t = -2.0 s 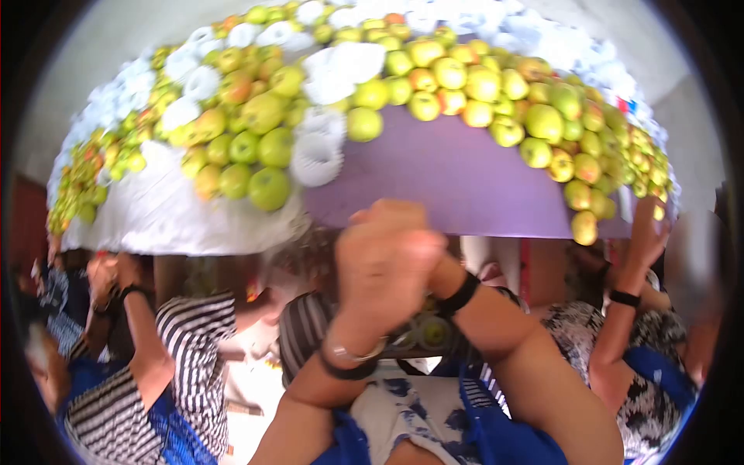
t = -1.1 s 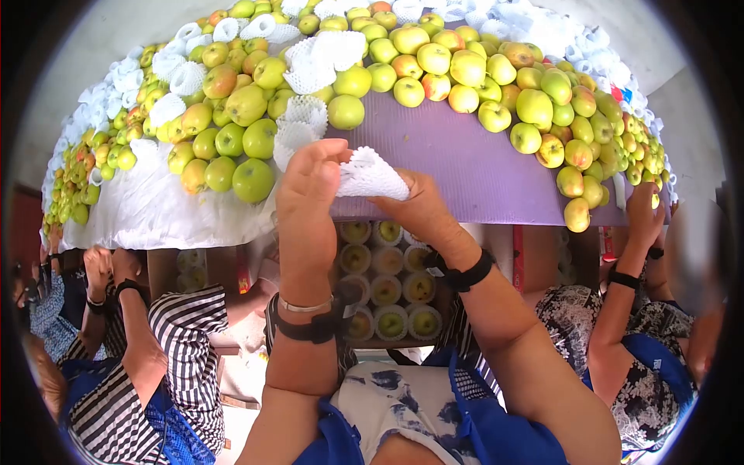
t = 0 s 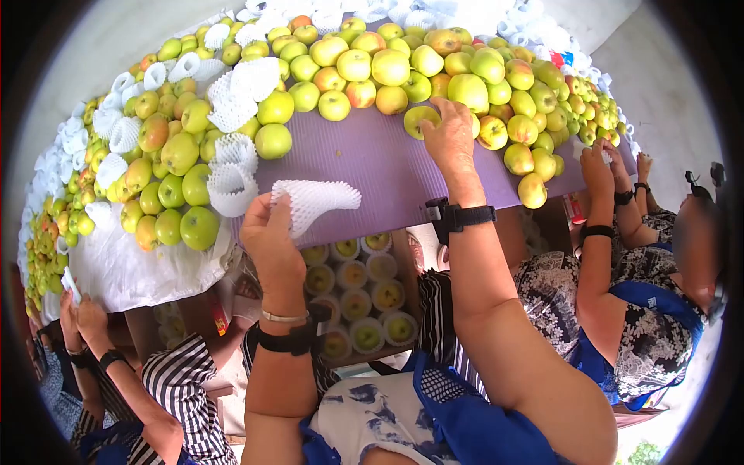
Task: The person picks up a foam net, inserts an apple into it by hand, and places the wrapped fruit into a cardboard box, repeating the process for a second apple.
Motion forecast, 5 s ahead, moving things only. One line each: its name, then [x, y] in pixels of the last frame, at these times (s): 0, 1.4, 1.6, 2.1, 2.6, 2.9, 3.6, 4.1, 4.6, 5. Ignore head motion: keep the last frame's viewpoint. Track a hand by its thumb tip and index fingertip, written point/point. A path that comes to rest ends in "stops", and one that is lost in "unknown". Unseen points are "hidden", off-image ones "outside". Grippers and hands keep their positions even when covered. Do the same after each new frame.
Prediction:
white foam net sleeve: [312, 201] [285, 173] [276, 175] [288, 182] [304, 165] [299, 170] [289, 164] [304, 172] [317, 183] [328, 183]
green apple: [421, 121] [260, 260] [263, 246] [289, 201] [300, 195] [288, 203] [268, 209] [279, 208] [295, 211] [311, 212]
left hand: [279, 198]/[286, 192] [281, 186]/[276, 188] [286, 186]/[281, 186] [286, 189]/[280, 185] [316, 206]/[306, 199] [315, 199]/[285, 175] [291, 193]/[265, 177] [283, 190]/[281, 166] [293, 192]/[297, 171] [314, 195]/[304, 171]
right hand: [423, 124]/[433, 102] [332, 260]/[296, 192] [325, 231]/[300, 185] [316, 205]/[315, 156] [317, 197]/[325, 143] [317, 202]/[314, 149] [320, 190]/[318, 168] [339, 154]/[357, 137] [335, 165]/[337, 162] [341, 165]/[338, 151]

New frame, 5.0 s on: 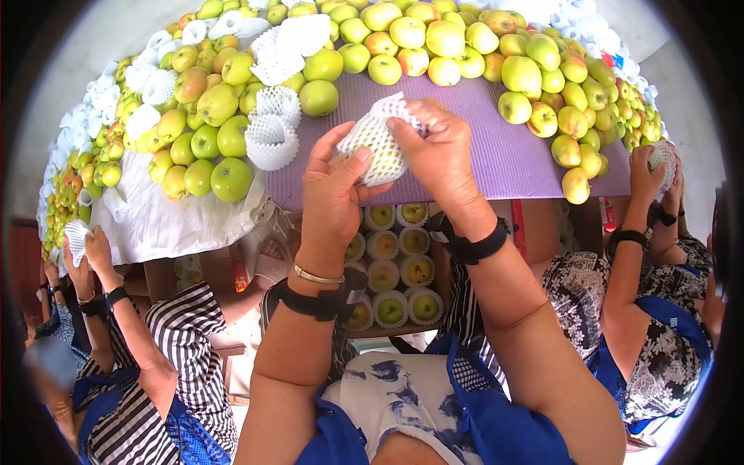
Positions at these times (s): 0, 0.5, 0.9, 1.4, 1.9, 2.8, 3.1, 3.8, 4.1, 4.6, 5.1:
white foam net sleeve: [379, 139] [344, 127] [344, 127] [348, 138] [369, 144] [380, 145] [364, 146] [366, 169] [385, 149] [408, 289] [381, 268]
green apple: [372, 151] [344, 141] [350, 126] [350, 137] [378, 141] [374, 136] [358, 134] [378, 163] [402, 143] [424, 283] [384, 267]
left hand: [364, 149]/[353, 125] [326, 144]/[323, 120] [307, 146]/[333, 113] [305, 141]/[335, 108] [335, 143]/[358, 115] [339, 144]/[358, 115] [324, 143]/[348, 116] [340, 141]/[373, 131] [297, 132]/[347, 131] [233, 154]/[306, 142] [197, 170]/[264, 155]
right hand: [395, 123]/[392, 108] [351, 159]/[345, 146] [348, 175]/[342, 162] [382, 138]/[399, 125] [418, 123]/[400, 105] [419, 118]/[407, 110] [403, 128]/[399, 118] [380, 188]/[356, 132] [395, 182]/[377, 126] [414, 316]/[388, 272] [387, 277]/[375, 258]

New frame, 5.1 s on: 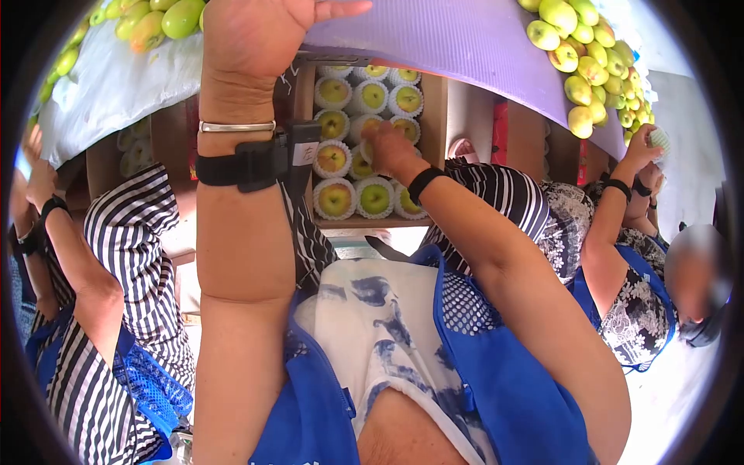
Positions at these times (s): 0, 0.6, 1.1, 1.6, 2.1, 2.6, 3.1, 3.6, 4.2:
white foam net sleeve: outside outside outside outside outside outside [434, 15] [433, 2] [407, 2]
right hand: [379, 161]/[368, 139] [362, 170]/[357, 141] [368, 173]/[357, 143] [365, 166]/[363, 138] outside outside outside outside [438, 11]/outside

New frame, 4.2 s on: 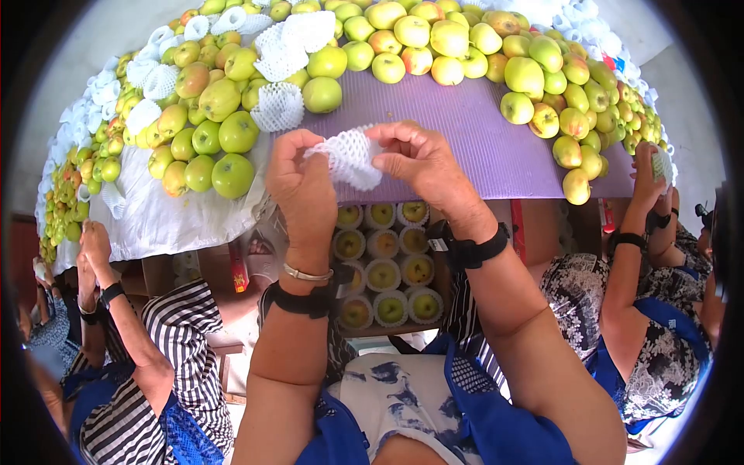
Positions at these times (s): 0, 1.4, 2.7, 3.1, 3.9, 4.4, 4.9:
white foam net sleeve: [351, 157] [336, 157] [318, 243] [322, 169] [313, 159] [315, 160] [320, 159]
yellow-green apple: [449, 37] [449, 37] [449, 37] [449, 37] [449, 37] [451, 36] [465, 56]
left hand: [319, 149]/[318, 140] [333, 144]/[348, 130] [191, 208]/[245, 262] [242, 167]/[295, 131] [271, 163]/[279, 149] [272, 161]/[282, 152] [278, 169]/[292, 156]
right hand: [374, 161]/[373, 146] [345, 205]/[339, 158] [307, 241]/[319, 233] [333, 201]/[344, 185] [411, 110]/[429, 82] [452, 47]/[455, 16] [452, 63]/[468, 44]

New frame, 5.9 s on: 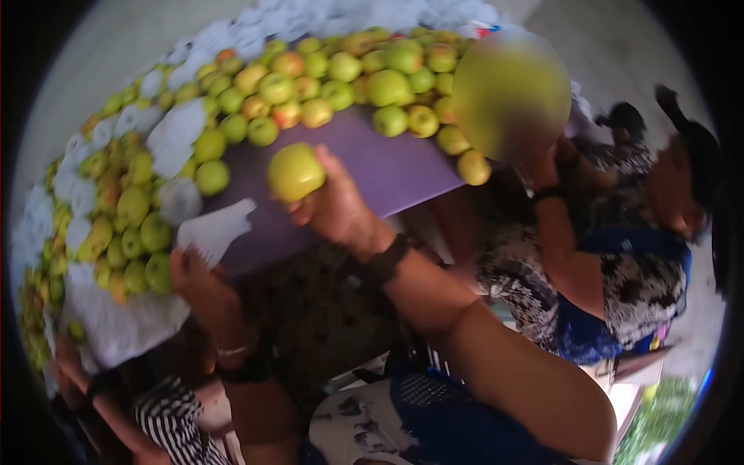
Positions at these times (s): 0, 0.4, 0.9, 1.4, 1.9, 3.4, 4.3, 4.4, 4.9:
white foam net sleeve: [215, 231] [215, 227] [224, 233] [220, 234] [213, 222] [236, 226] [237, 221] [236, 208] [237, 205]
yellow-green apple: [296, 172] [263, 188] [247, 215] [246, 215] [235, 256] [257, 224] [247, 228] [237, 227] [235, 221]
left hand: [190, 249]/[194, 243] [211, 232]/[207, 230] [223, 233]/[217, 242] [219, 233]/[212, 242] [240, 229]/[225, 242] [221, 232]/[219, 231] [256, 234]/[230, 218] [244, 234]/[224, 217] [228, 228]/[223, 214]
right hand: [324, 144]/[283, 164] [288, 186]/[262, 172] [275, 207]/[249, 188] [279, 199]/[250, 192] [270, 243]/[236, 225] [259, 248]/[261, 209] [254, 245]/[254, 195] [253, 243]/[251, 192] [269, 206]/[268, 202]

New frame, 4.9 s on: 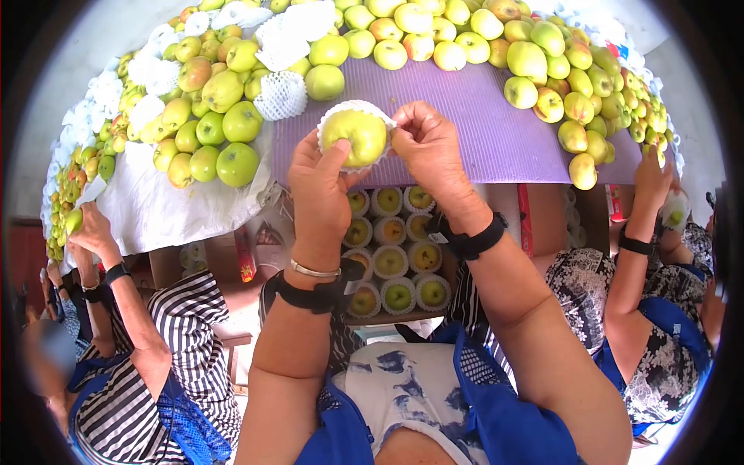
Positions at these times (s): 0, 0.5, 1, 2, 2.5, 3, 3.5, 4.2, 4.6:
white foam net sleeve: [356, 120] [364, 115] [368, 129] [352, 128] [348, 119] [328, 129] [363, 149] [371, 154] [371, 158]
yellow-green apple: [353, 136] [366, 131] [371, 151] [354, 146] [349, 137] [319, 141] [350, 158] [358, 160] [366, 167]
left hand: [340, 141]/[335, 124] [350, 139]/[332, 118] [339, 146]/[337, 130] [344, 148]/[331, 120] [343, 141]/[323, 119] [311, 144]/[317, 120] [344, 161]/[338, 134] [343, 158]/[341, 130] [368, 168]/[348, 137]
right hand: [390, 133]/[391, 128] [365, 151]/[373, 100] [372, 171]/[370, 113] [370, 138]/[363, 112] [380, 124]/[380, 120] [360, 170]/[352, 155] [401, 120]/[400, 117] [386, 130]/[384, 124] [389, 131]/[384, 120]

